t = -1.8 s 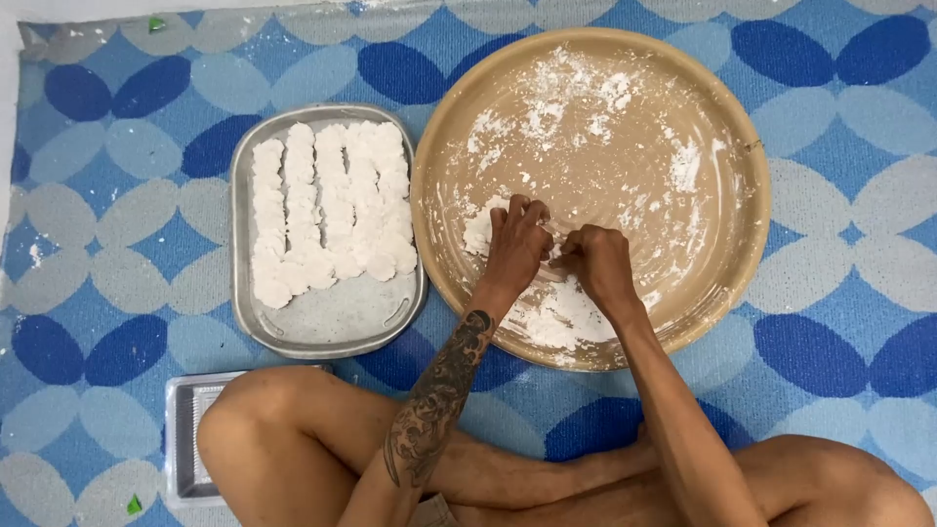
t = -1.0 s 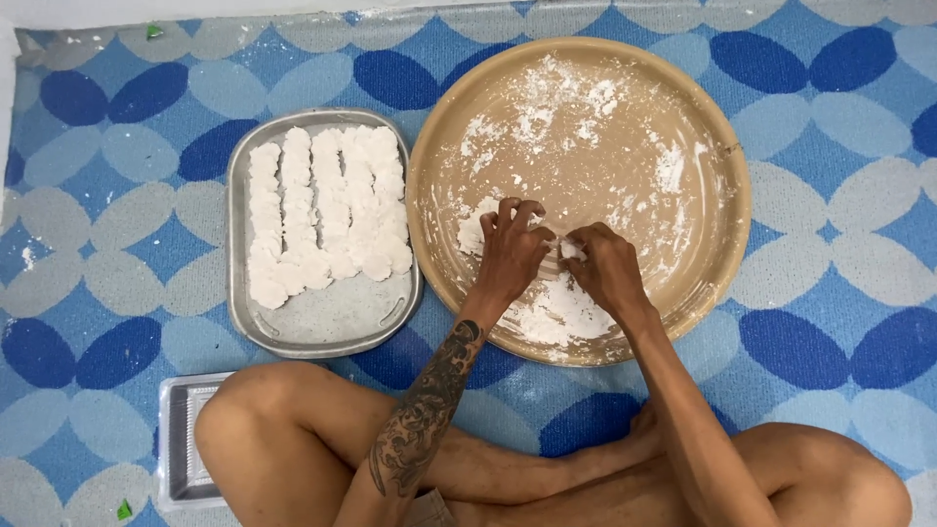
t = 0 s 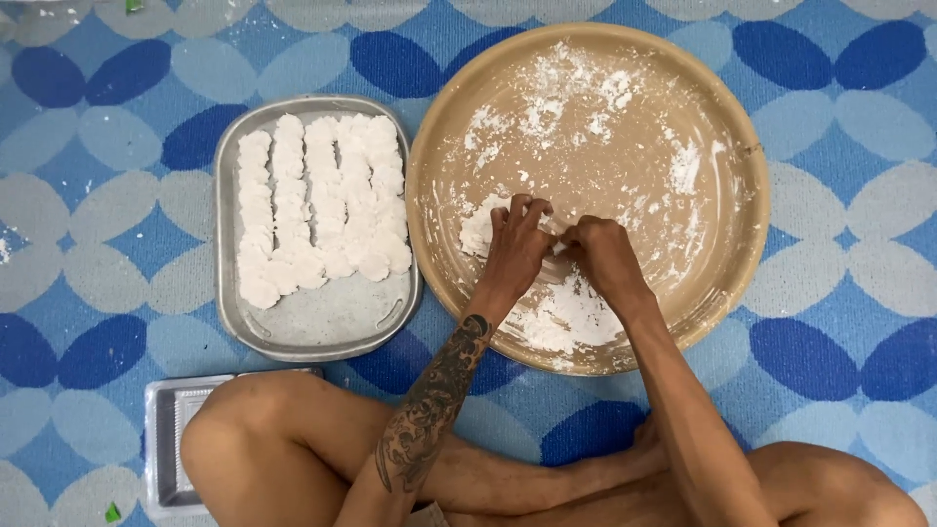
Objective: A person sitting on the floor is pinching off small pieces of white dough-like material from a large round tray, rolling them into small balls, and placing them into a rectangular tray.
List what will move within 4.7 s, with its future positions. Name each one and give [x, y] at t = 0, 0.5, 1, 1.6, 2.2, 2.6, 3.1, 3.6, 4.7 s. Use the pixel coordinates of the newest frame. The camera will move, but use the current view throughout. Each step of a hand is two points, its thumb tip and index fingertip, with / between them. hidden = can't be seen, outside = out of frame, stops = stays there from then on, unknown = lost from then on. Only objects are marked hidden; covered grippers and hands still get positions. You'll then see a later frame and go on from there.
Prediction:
small piece of white dough: [559, 243] [557, 240] [550, 248] [579, 249] [585, 246] [588, 244] [586, 241] [590, 250] [580, 242]
left hand: [557, 249]/[554, 251] [549, 240]/[549, 247] [545, 251]/[542, 251] [536, 251]/[542, 240] [534, 252]/[541, 241] [532, 250]/[540, 236] [531, 249]/[538, 234] stops
right hand: [567, 256]/[560, 248] [559, 255]/[562, 239] [556, 257]/[553, 249] [572, 259]/[582, 240] [561, 246]/[557, 244] [582, 257]/[590, 232] [585, 253]/[585, 241] [585, 260]/[586, 245] [584, 253]/[579, 243]

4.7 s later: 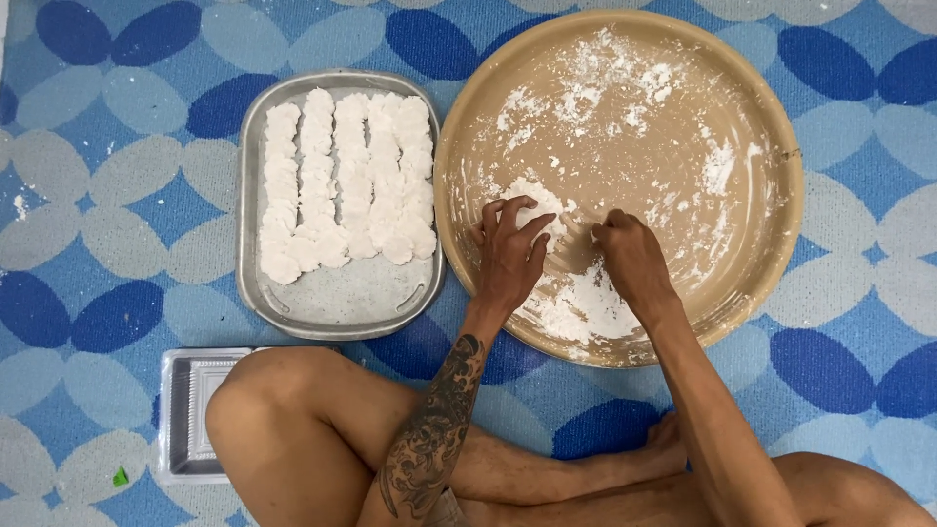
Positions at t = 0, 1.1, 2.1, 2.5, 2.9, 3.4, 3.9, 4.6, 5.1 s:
small piece of white dough: [596, 236] [603, 237] [592, 234] [611, 225] [609, 231] [607, 227] [604, 223] [603, 226] [599, 230]
left hand: [545, 236]/[553, 221] [544, 231]/[554, 218] [537, 233]/[545, 219] [535, 233]/[543, 218] [595, 237]/[600, 228] [600, 231]/[600, 222] [602, 226]/[594, 230] [598, 223]/[587, 231] [589, 229]/[585, 239]
right hand: [599, 247]/[595, 236] [595, 250]/[593, 233] [592, 250]/[589, 235] [615, 235]/[615, 221] [620, 242]/[609, 228] [622, 236]/[605, 228] [619, 233]/[602, 226] [610, 233]/[602, 224] [602, 234]/[600, 229]

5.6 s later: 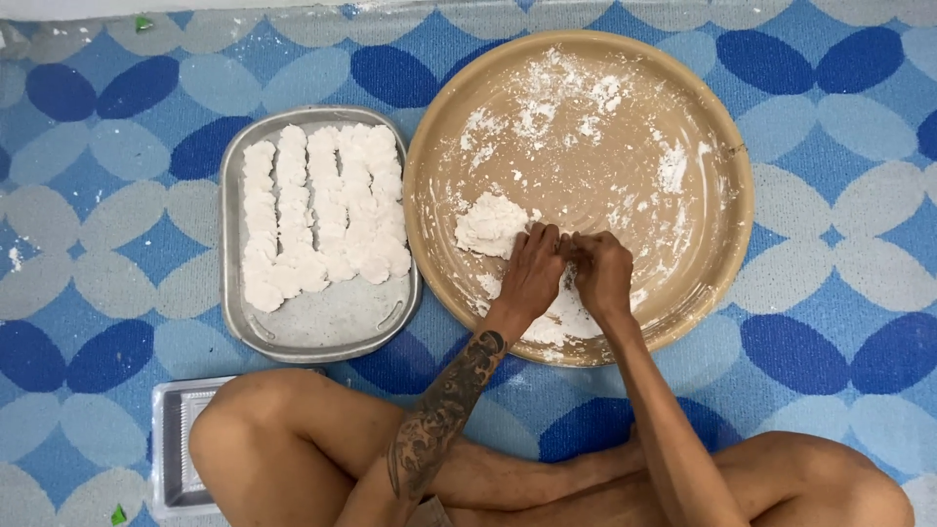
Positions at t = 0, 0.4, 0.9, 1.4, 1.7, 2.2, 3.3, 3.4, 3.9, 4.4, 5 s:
small piece of white dough: [570, 242] [570, 241] [578, 236] [583, 226] [574, 238] [571, 232] [559, 232] stops
left hand: [562, 255]/[564, 241] [563, 252]/[561, 245] [504, 276]/[515, 242] [500, 306]/[501, 270] [508, 323]/[508, 287] [495, 315]/[498, 290] [542, 261]/[549, 232] [543, 263]/[548, 235] [542, 267]/[541, 237] [549, 260]/[543, 226] [547, 272]/[547, 242]
right hand: [575, 256]/[569, 242] [573, 248]/[568, 238] [599, 269]/[586, 234] [606, 254]/[589, 227] [599, 252]/[586, 239] [609, 252]/[578, 231] [584, 273]/[566, 240] [587, 265]/[567, 236] [586, 264]/[565, 231] [582, 270]/[572, 238] [582, 265]/[562, 236]

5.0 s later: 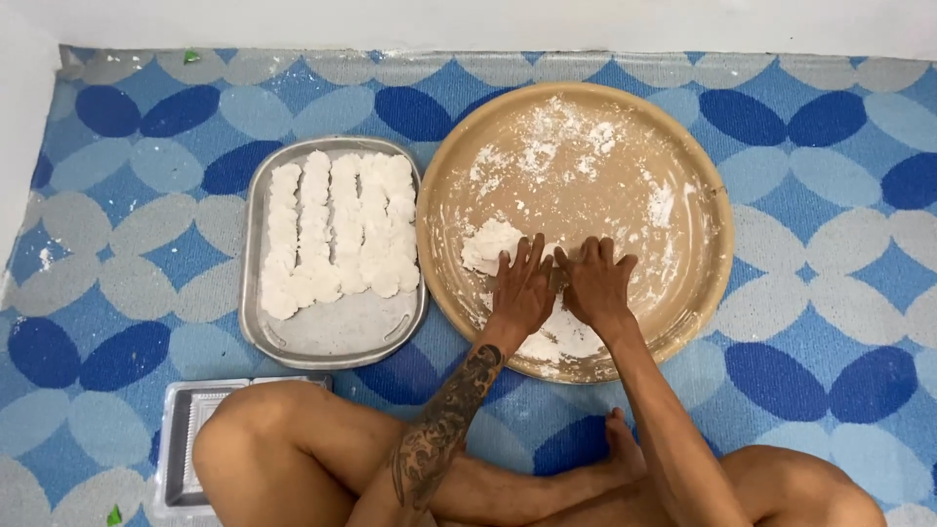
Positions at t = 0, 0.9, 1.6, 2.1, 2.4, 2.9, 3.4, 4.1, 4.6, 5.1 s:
small piece of white dough: [552, 255] [586, 323] [556, 310] [557, 303] [556, 305] [562, 310] [579, 331] [562, 305] stops
left hand: [547, 289]/[547, 262] [493, 290]/[498, 262] [543, 324]/[545, 307] [549, 302]/[550, 300] [550, 298]/[549, 297] [543, 304]/[539, 296] [530, 299]/[531, 290] [557, 318]/[555, 317] [552, 307]/[552, 307] [558, 310]/[556, 309]
right hand: [580, 284]/[561, 258] [588, 337]/[585, 323] [564, 329]/[570, 310] [564, 311]/[566, 308] [557, 326]/[564, 317] [569, 321]/[577, 316] [574, 341]/[581, 324] [565, 323]/[567, 318] stops

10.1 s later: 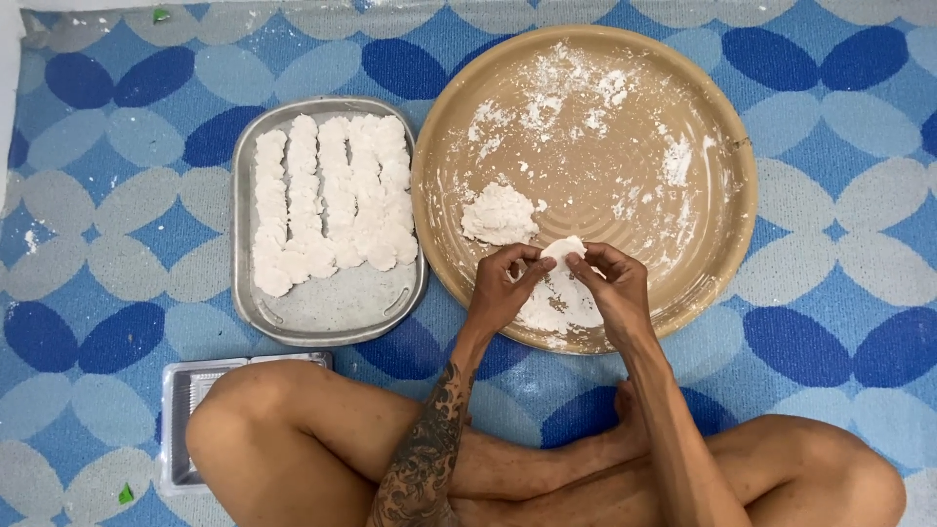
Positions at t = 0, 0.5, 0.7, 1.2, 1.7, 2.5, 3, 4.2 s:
left hand: [554, 263]/[548, 260] [556, 267]/[549, 259] [556, 266]/[548, 264] [550, 269]/[543, 270] [553, 268]/[547, 264] [549, 259]/[547, 260] [544, 259]/[543, 261] [543, 280]/[535, 272]

